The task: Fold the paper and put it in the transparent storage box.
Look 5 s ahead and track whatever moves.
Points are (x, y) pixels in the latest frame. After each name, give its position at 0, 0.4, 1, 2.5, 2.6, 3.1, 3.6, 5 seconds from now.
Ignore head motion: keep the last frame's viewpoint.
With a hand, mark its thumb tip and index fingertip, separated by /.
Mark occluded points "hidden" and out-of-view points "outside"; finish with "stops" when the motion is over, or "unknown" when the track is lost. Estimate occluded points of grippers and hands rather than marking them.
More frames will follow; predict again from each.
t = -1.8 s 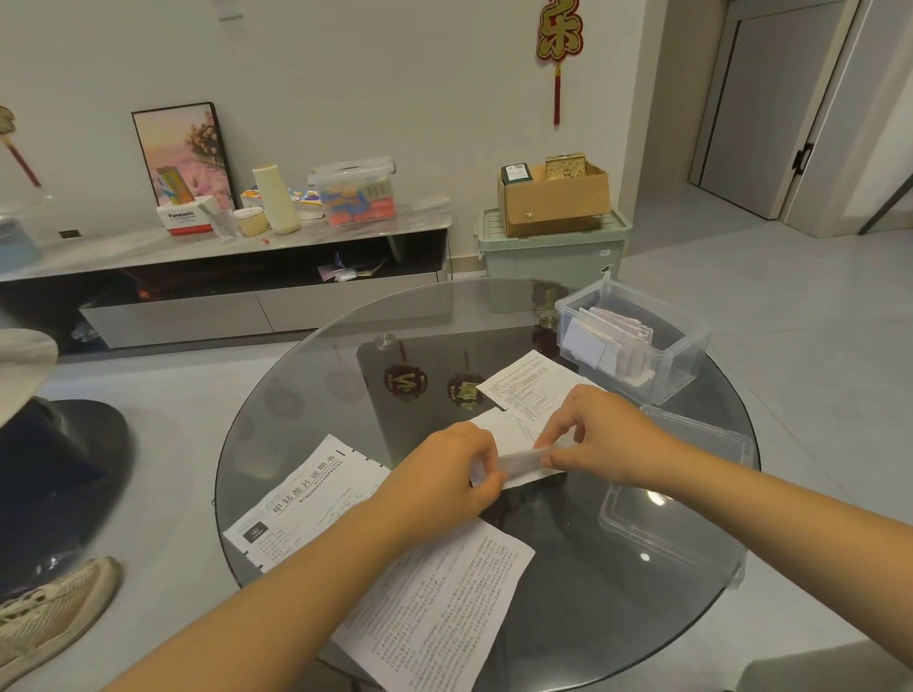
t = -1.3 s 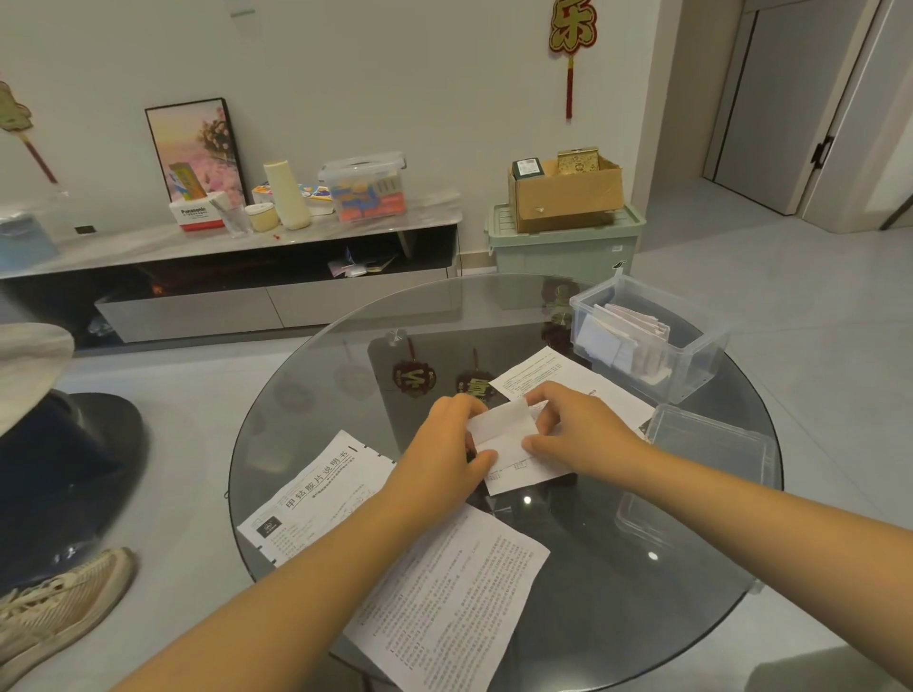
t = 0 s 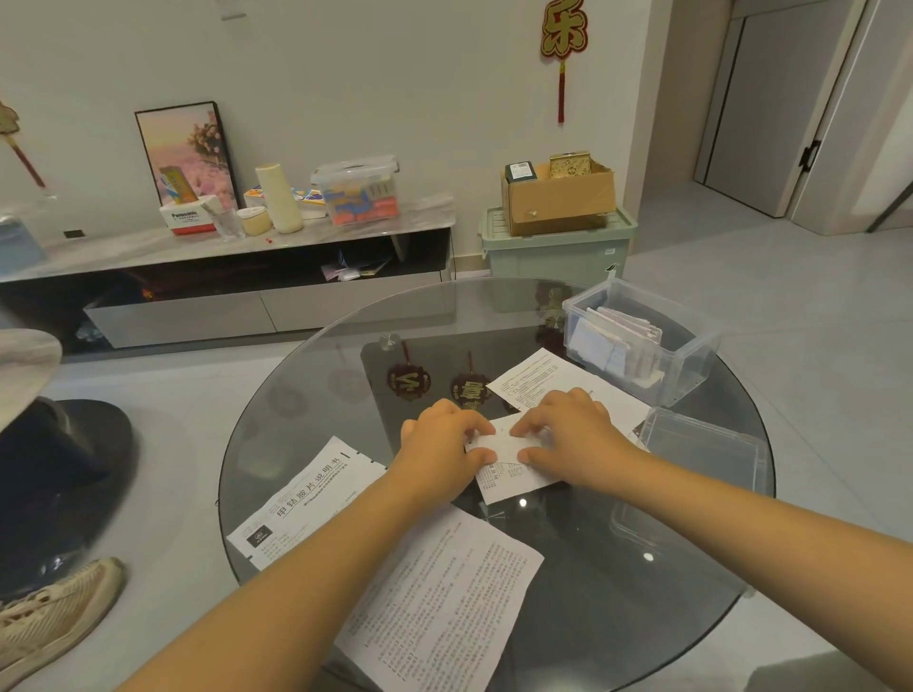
small white folded paper slip: (504, 439) (513, 439) (584, 339) (652, 296) (651, 308) (644, 316) hidden hidden
white leaflet with barcode: (542, 378) (542, 378) (542, 378) (542, 378) (542, 378) (542, 378) (542, 378) (540, 406)
left hand: (496, 444)/(496, 423) (502, 448)/(497, 436) (568, 329)/(575, 327) (639, 303)/(628, 328) (639, 308)/(633, 323) (637, 308)/(633, 315) (638, 310)/(624, 323) (569, 469)/(555, 415)
right hand: (509, 441)/(503, 420) (514, 447)/(509, 422) (601, 321)/(590, 327) (689, 296)/(679, 302) (683, 305)/(670, 309) (669, 326)/(653, 327) (676, 308)/(655, 305) (565, 465)/(541, 429)

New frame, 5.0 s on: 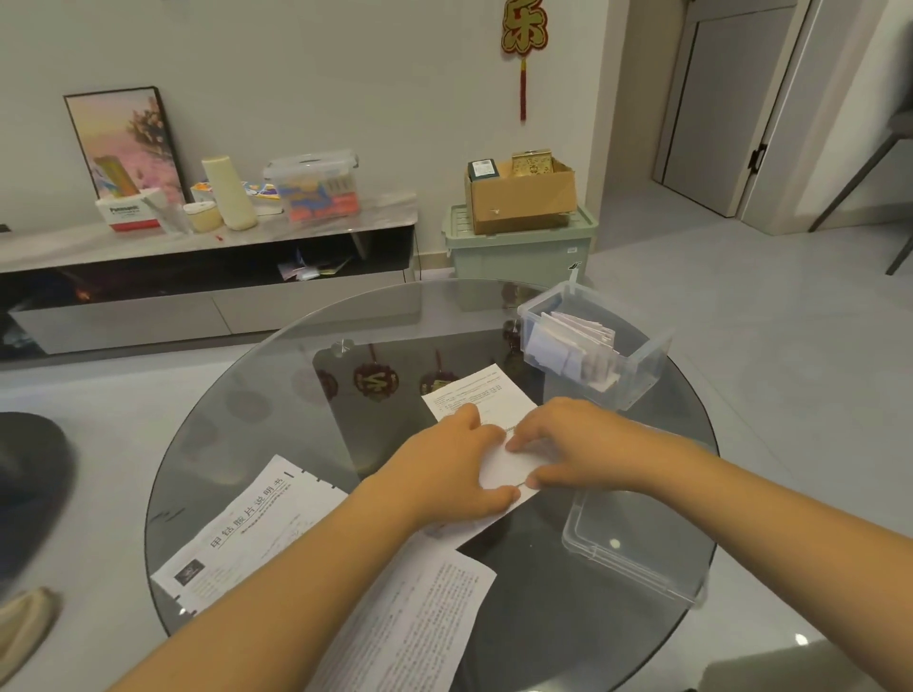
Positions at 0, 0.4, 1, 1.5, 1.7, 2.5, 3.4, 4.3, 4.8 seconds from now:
white leaflet with barcode: (492, 418) (488, 422) (463, 429) (467, 433) (468, 428) (468, 427) (459, 424) (458, 424) (461, 414)
left hand: (522, 482)/(509, 425) (486, 449)/(478, 468) (430, 424)/(425, 405) (470, 459)/(466, 426) (460, 438)/(460, 442) (448, 417)/(458, 416) (479, 470)/(484, 433) (471, 445)/(467, 448) (461, 423)/(450, 394)
right hand: (519, 477)/(495, 440) (510, 445)/(506, 444) (481, 440)/(487, 395) (470, 448)/(465, 420) (471, 453)/(467, 427) (475, 419)/(467, 396) (470, 450)/(468, 453) (460, 442)/(464, 439) (465, 421)/(468, 395)

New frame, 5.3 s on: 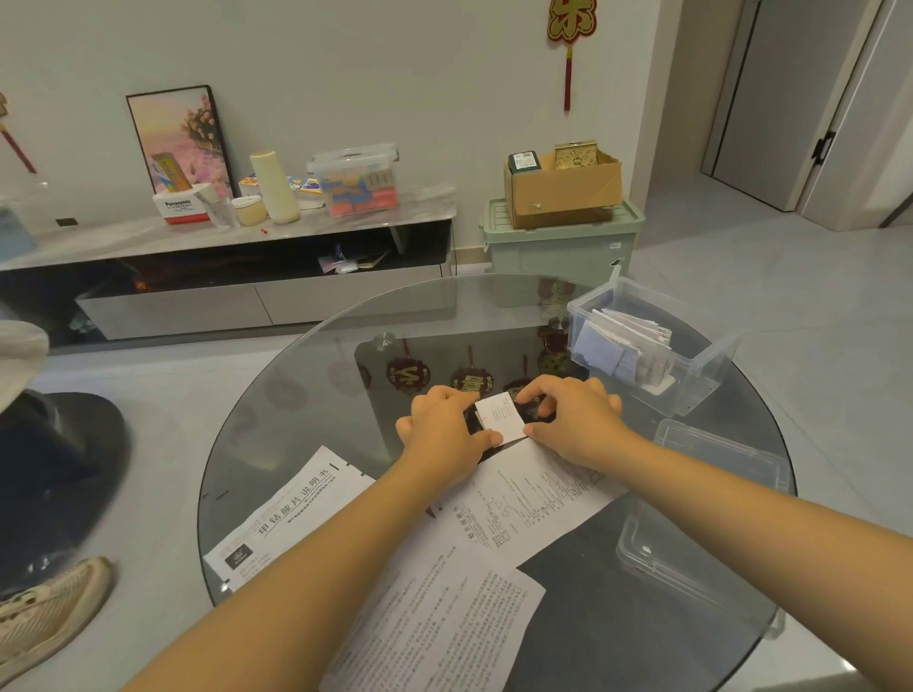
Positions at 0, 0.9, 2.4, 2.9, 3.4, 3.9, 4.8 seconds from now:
white leaflet with barcode: (499, 418) (507, 378) (653, 301) (660, 299) (660, 301) (651, 313) hidden
left hand: (501, 424)/(478, 382) (486, 369)/(496, 361) (645, 309)/(628, 336) (643, 310)/(639, 318) (649, 312)/(628, 338) (644, 312)/(640, 325) (635, 288)/(644, 276)
right hand: (520, 411)/(515, 386) (510, 365)/(515, 372) (686, 299)/(671, 308) (691, 294)/(684, 305) (695, 296)/(681, 305) (672, 306)/(661, 311) (691, 295)/(662, 284)

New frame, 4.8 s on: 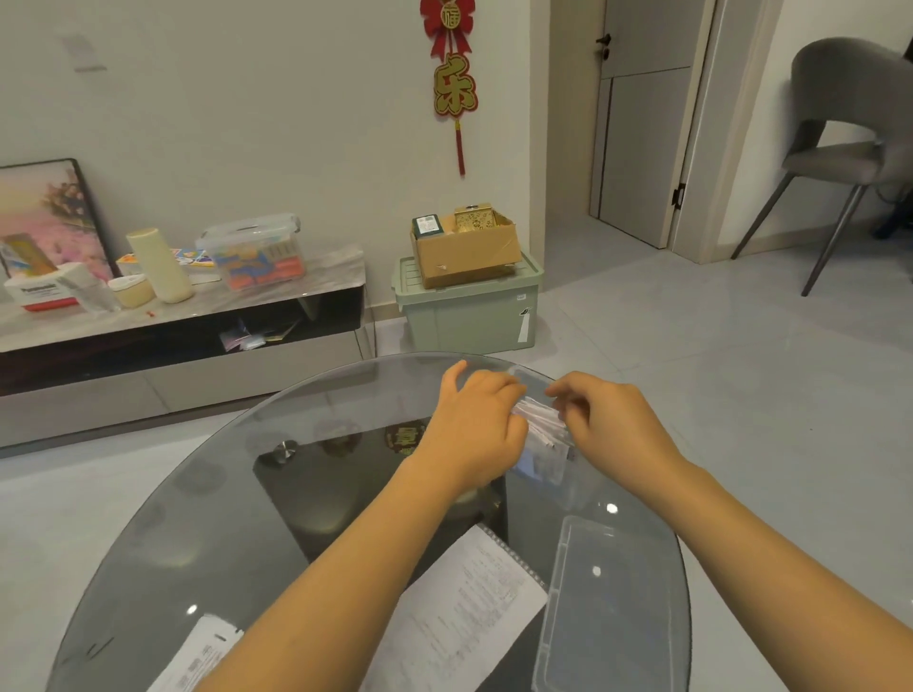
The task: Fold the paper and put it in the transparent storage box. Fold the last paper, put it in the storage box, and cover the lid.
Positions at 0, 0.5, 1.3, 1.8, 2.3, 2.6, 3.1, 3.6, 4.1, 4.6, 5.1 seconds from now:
white leaflet with dotted dark edge: (456, 621) (466, 584) (436, 541) (428, 540) (432, 549) (429, 535) (433, 545) (439, 537) (433, 533) (436, 555) (436, 581)
left hand: (517, 403)/(529, 378) (437, 621)/(445, 569) (436, 661)/(426, 579) (435, 645)/(422, 620) (395, 612)/(394, 636) (398, 580)/(378, 546) (421, 630)/(419, 570) (403, 585)/(402, 584) (421, 589)/(398, 538) (377, 582)/(397, 576) outside/(426, 629)
right hand: (570, 399)/(545, 387) (497, 544)/(477, 539) (450, 662)/(427, 603) (422, 644)/(432, 619) (436, 587)/(433, 580) (427, 581)/(429, 527) (437, 623)/(417, 572) (440, 612)/(438, 582) (424, 582)/(425, 528) (442, 607)/(426, 572) (434, 661)/(426, 648)

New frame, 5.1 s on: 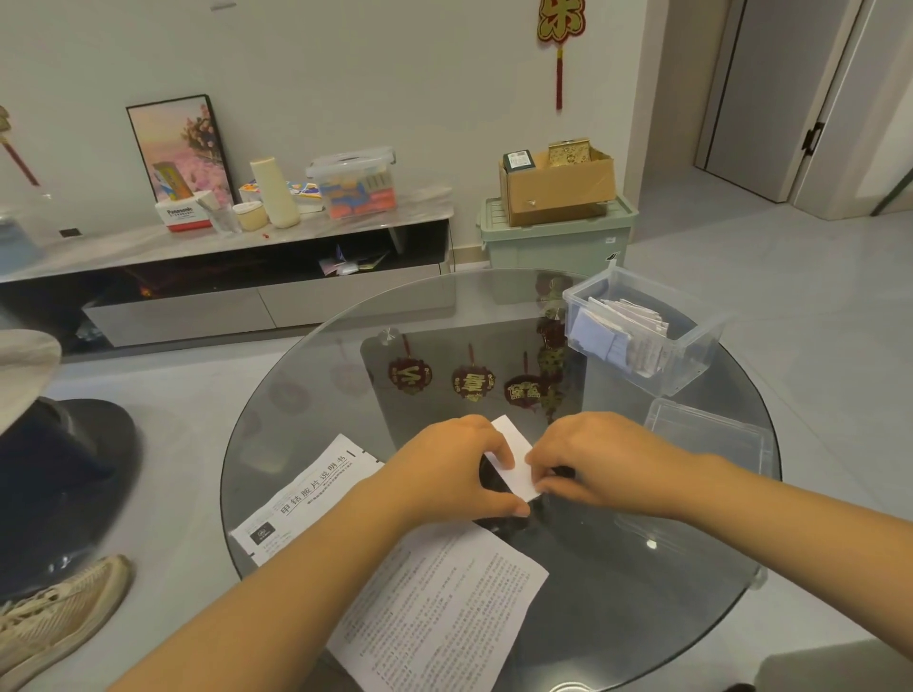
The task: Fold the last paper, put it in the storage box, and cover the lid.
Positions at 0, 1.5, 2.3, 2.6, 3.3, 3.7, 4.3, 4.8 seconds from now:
white leaflet with dotted dark edge: (516, 459) (499, 444) (593, 286) (653, 264) (636, 293) hidden hidden hidden
large printed medicine instruction sheet: (407, 559) (407, 559) (407, 559) (407, 559) (407, 559) (407, 559) (407, 559) (393, 578)
left hand: (531, 501)/(519, 459) (506, 446)/(491, 439) (589, 291)/(583, 282) (611, 274)/(623, 282) (634, 285)/(618, 317) (630, 288)/(628, 299) (592, 296)/(608, 270) (441, 463)/(430, 426)
right hand: (528, 477)/(519, 473) (500, 438)/(502, 424) (608, 279)/(602, 287) (667, 256)/(658, 264) (664, 292)/(653, 304) (657, 289)/(638, 286) (622, 287)/(601, 276) (476, 430)/(459, 405)

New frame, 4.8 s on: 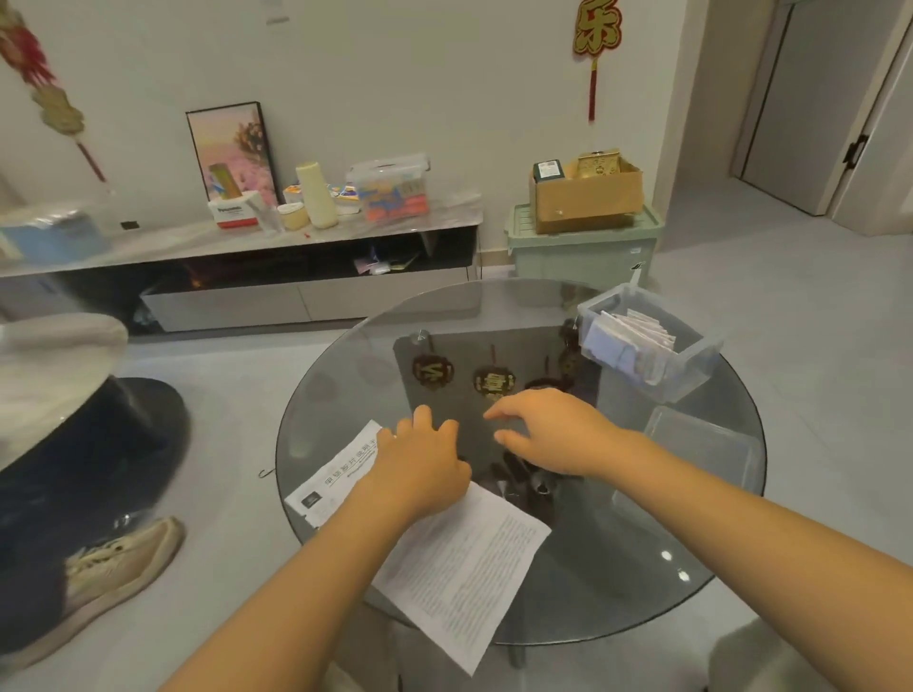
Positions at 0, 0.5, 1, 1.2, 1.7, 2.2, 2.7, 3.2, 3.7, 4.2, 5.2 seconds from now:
large printed medicine instruction sheet: (424, 534) (455, 488) (468, 473) (472, 480) (468, 447) (466, 430) (473, 441) (477, 441) (485, 445) (477, 443) (488, 441)
left hand: (461, 454)/(452, 422) (477, 504)/(458, 429) (479, 479)/(475, 434) (475, 520)/(477, 466) (479, 522)/(483, 486) (442, 408)/(445, 406) (450, 469)/(457, 430) (465, 484)/(469, 444) (456, 443)/(455, 447) (448, 463)/(437, 399) (493, 490)/(483, 465)
right hand: (492, 428)/(478, 405) (495, 504)/(477, 443) (518, 542)/(484, 485) (520, 549)/(484, 495) (499, 463)/(508, 473) (495, 444)/(503, 415) (488, 455)/(478, 432) (498, 465)/(503, 467) (495, 449)/(504, 432) (493, 454)/(491, 395) (496, 456)/(508, 460)

